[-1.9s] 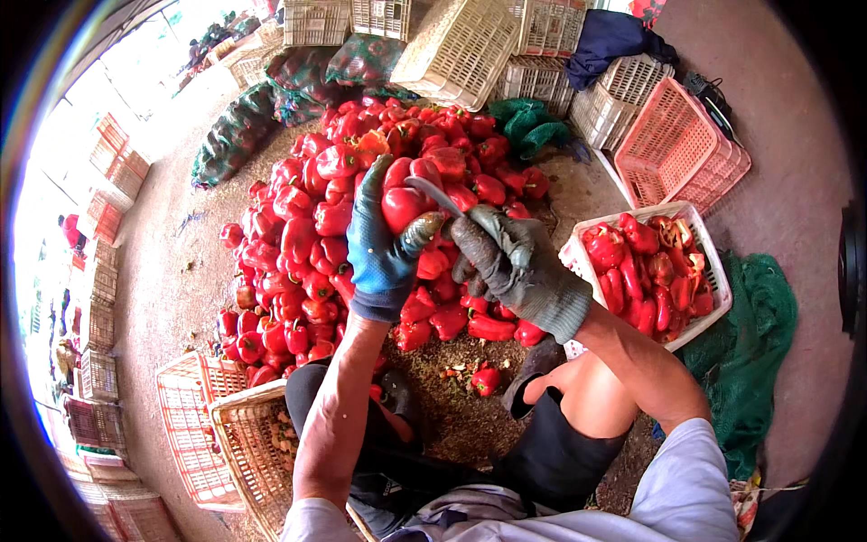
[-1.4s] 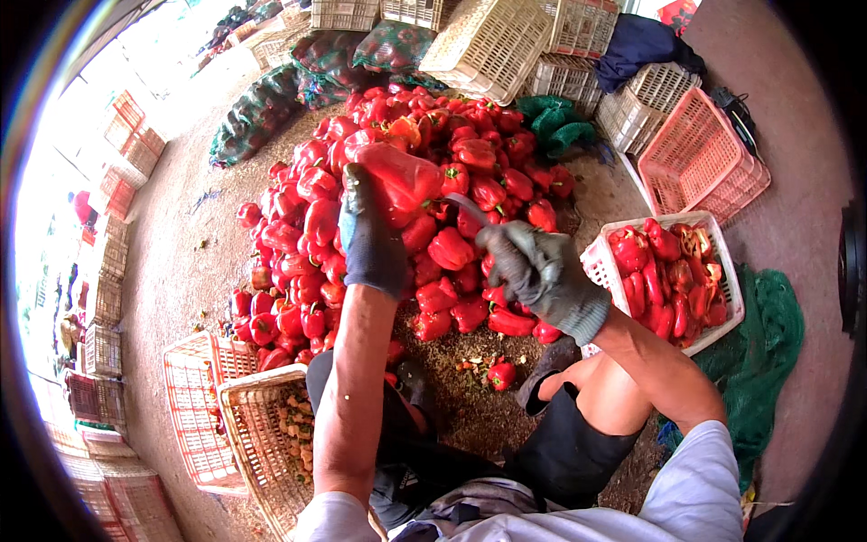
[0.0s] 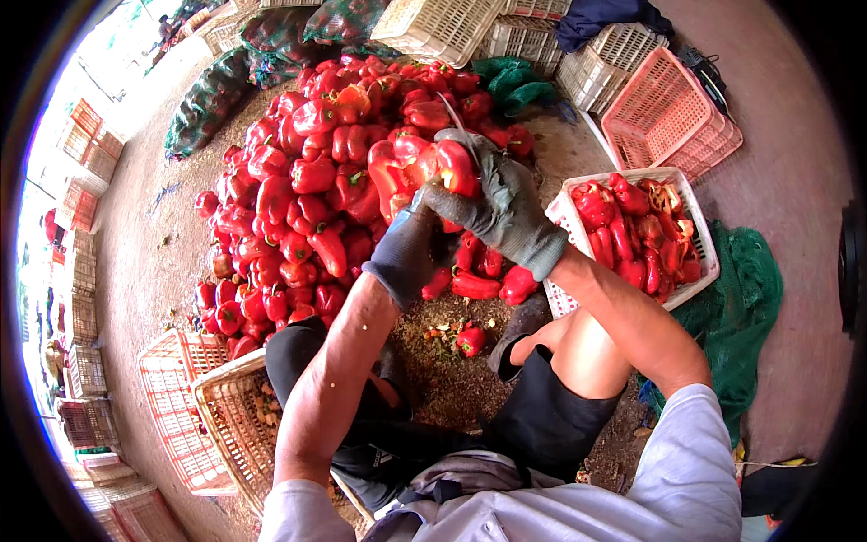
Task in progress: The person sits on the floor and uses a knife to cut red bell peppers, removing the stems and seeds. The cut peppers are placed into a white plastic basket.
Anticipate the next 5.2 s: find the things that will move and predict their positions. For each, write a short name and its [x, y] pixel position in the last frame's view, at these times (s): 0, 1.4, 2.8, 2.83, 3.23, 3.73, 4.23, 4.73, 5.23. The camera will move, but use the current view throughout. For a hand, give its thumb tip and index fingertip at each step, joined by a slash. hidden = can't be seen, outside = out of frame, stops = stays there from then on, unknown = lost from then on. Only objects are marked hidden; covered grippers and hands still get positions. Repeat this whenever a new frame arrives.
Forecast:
curved knife with wooden handle: [461, 129] [561, 108] hidden hidden [638, 175] [621, 137] [593, 87] [555, 143] [522, 162]
red bell pepper: [420, 171] [457, 139] [647, 202] [642, 203] hidden hidden hidden hidden hidden
long red bell pepper: [329, 251] [329, 251] [329, 251] [329, 251] [329, 251] [329, 251] [329, 251] [329, 251] [331, 268]
pepper stem and seed core: hidden [448, 190] hidden hidden hidden [257, 382] hidden hidden hidden
left hand: [459, 219]/[467, 199] [447, 201]/[445, 197] [604, 202]/[596, 184] [617, 214]/[608, 195] [471, 170]/[469, 165] [260, 375]/[267, 380] [266, 422]/[260, 417] [333, 270]/[301, 259] [335, 270]/[330, 263]
right hand: [437, 193]/[455, 137] [489, 152]/[510, 115] [660, 198]/[681, 192] [657, 201]/[678, 198] [630, 186]/[641, 183] [656, 174]/[658, 168] [572, 109]/[554, 96] [534, 151]/[531, 155] [508, 175]/[501, 181]

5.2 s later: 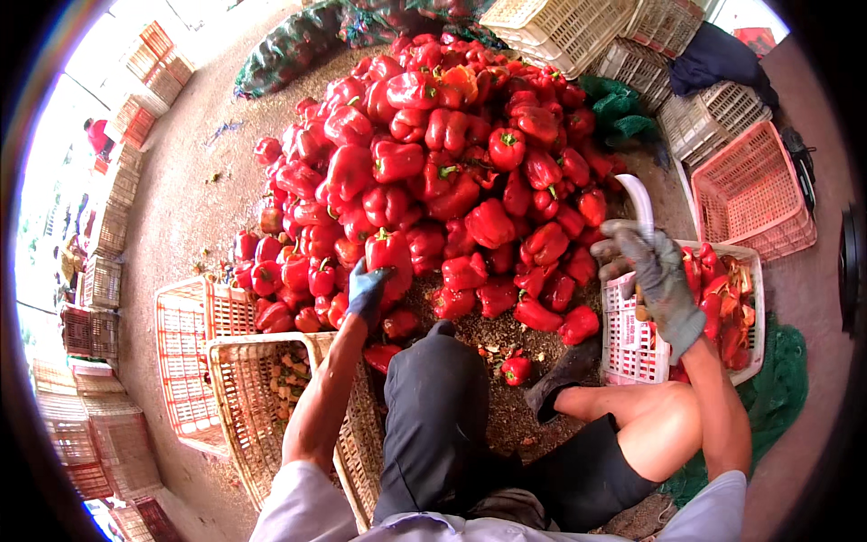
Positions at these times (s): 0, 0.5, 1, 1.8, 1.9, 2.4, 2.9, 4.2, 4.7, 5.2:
curved knife with wooden handle: [643, 217] [612, 182] [565, 230] [656, 201] [649, 200] [644, 203] [605, 217] [607, 216] [645, 194] [683, 198]
long red bell pepper: [389, 262] [523, 142] [526, 151] [576, 261] [569, 260] [576, 263] [547, 304] [548, 296] [565, 274] [603, 288]
pepper stem and seed core: hidden hidden hidden hidden hidden hidden hidden [509, 199] [398, 160] hidden
left hand: [392, 264]/[387, 254] [522, 158]/[477, 119] [502, 141]/[482, 119] [548, 224]/[565, 212] [542, 226]/[559, 209] [537, 222]/[577, 207] [559, 257]/[551, 216] [506, 209]/[496, 186] [367, 194]/[386, 140] [215, 350]/[202, 321]
right hand: [630, 229]/[612, 227] [608, 222]/[580, 223] [564, 256]/[569, 258] [618, 235]/[594, 213] [617, 235]/[593, 218] [616, 221]/[589, 219] [559, 264]/[551, 212] [559, 272]/[555, 218] [601, 237]/[586, 189] [640, 246]/[610, 211]

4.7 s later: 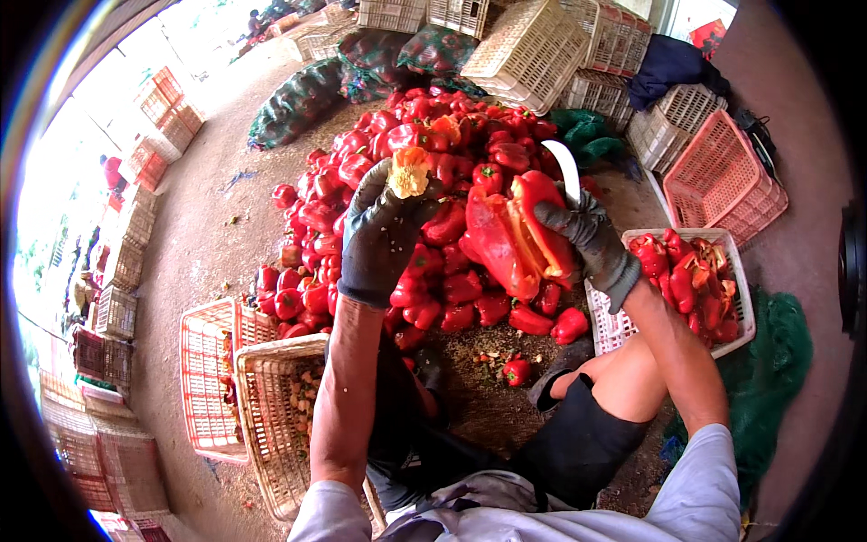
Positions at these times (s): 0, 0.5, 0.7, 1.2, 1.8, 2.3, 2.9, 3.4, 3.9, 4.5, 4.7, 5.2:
curved knife with wooden handle: [570, 179] [593, 173] [574, 173] [651, 183] [700, 328] [685, 309] [689, 309] [720, 261] [531, 189] [506, 199] [496, 226] [550, 189]
long red bell pepper: [519, 236] [542, 232] [517, 236] [599, 205] [674, 320] stops
red bell pepper: hidden hidden hidden hidden hidden [522, 285] [517, 289] [543, 218] [499, 188] [476, 187] [465, 179] [442, 181]
left hand: [393, 191]/[402, 164] [254, 338]/[244, 314] [413, 281]/[396, 226] [521, 216]/[520, 181] [639, 296]/[636, 280] [454, 258]/[452, 259] [523, 295]/[512, 290] [544, 220]/[546, 202] [508, 206]/[478, 164] [477, 194]/[460, 174] [451, 168]/[444, 160] [412, 157]/[436, 166]
right hand: [540, 210]/[533, 186] [562, 205]/[545, 193] [538, 210]/[526, 190] [636, 200]/[619, 182] [690, 332]/[702, 324] [670, 309]/[679, 308] [671, 310]/[678, 308] [714, 268]/[703, 261] [527, 212]/[526, 227] [500, 219]/[508, 233] [493, 250]/[498, 257] [531, 214]/[526, 217]

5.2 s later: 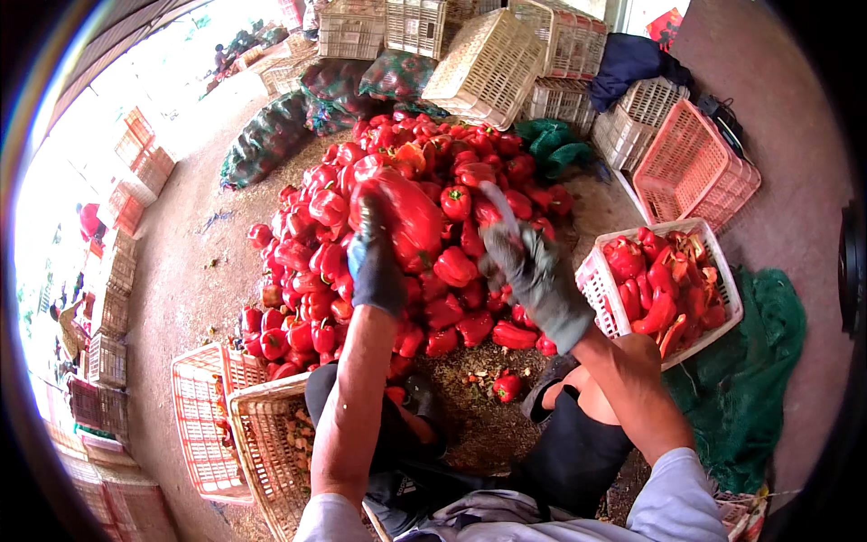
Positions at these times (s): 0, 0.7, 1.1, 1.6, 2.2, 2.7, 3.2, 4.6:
curved knife with wooden handle: [505, 213] [519, 198] [505, 223] [541, 185] [588, 179] [556, 205] [618, 191] [706, 248]
red bell pepper: [400, 217] [466, 230] [469, 225] [481, 212] [515, 205] [483, 263] [598, 233] [665, 338]
pepper stem and seed core: hidden hidden hidden [458, 243] [413, 245] hidden hidden hidden
left hand: [367, 197]/[394, 202] [406, 216]/[451, 210] [457, 238]/[472, 253] [464, 241]/[453, 226] [426, 249]/[404, 236] [276, 341]/[243, 287] [491, 179]/[525, 176] [520, 294]/[494, 261]
right hand: [488, 241]/[486, 243] [492, 221]/[494, 228] [475, 254]/[491, 227] [499, 222]/[512, 207] [537, 201]/[547, 197] [514, 256]/[506, 237] [588, 210]/[576, 214] [692, 247]/[708, 255]

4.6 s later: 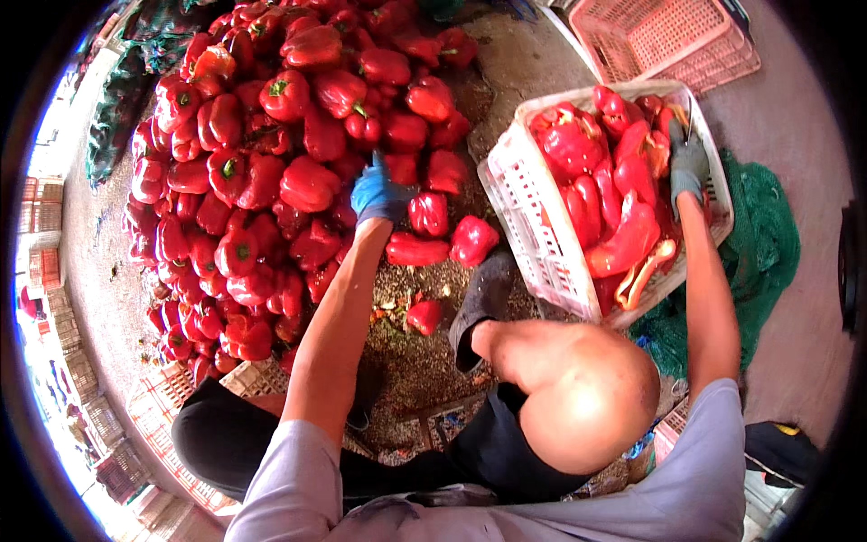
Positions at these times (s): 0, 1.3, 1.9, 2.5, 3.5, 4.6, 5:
curved knife with wooden handle: [688, 125] [586, 48] [365, 0] [154, 216] hidden [317, 107] [160, 264]
wide red bell pepper: [397, 172] [405, 175] [257, 151] [94, 240] hidden [350, 298] [144, 281]
left hand: [416, 189]/[372, 150] [416, 188]/[404, 164] [234, 131]/[272, 107] [115, 282]/[97, 183] [409, 380]/[401, 367] [354, 323]/[349, 283] [165, 330]/[131, 248]
right hand: [670, 120]/[688, 132] [565, 53]/[519, 57] [343, 34]/[360, 74] [177, 312]/[208, 277] [225, 168]/[323, 171] [312, 158]/[348, 185] [193, 362]/[251, 344]

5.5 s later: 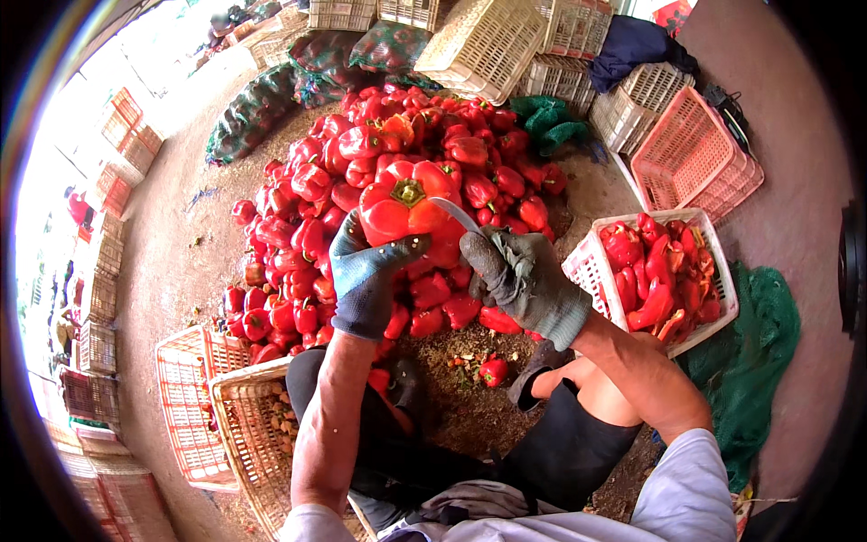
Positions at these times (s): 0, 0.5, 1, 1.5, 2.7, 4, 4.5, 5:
curved knife with wooden handle: [463, 220] [444, 247] [486, 180] [452, 210] [454, 261] [480, 222] [472, 232] [466, 248]
wide red bell pepper: [412, 213] [378, 207] [367, 209] [391, 215] [347, 198] [454, 285] [454, 293] [446, 306]
left hand: [414, 241]/[396, 199] [384, 232]/[371, 198] [352, 230]/[353, 206] [394, 235]/[374, 204] [344, 218]/[334, 192] [447, 301]/[439, 227] [449, 287]/[448, 229] [436, 294]/[441, 253]
right hand: [468, 245]/[469, 263] [447, 264]/[461, 280] [481, 204]/[465, 222] [458, 234]/[469, 253] [454, 271]/[458, 285] [469, 284]/[448, 251] [467, 270]/[453, 269] [471, 290]/[459, 283]

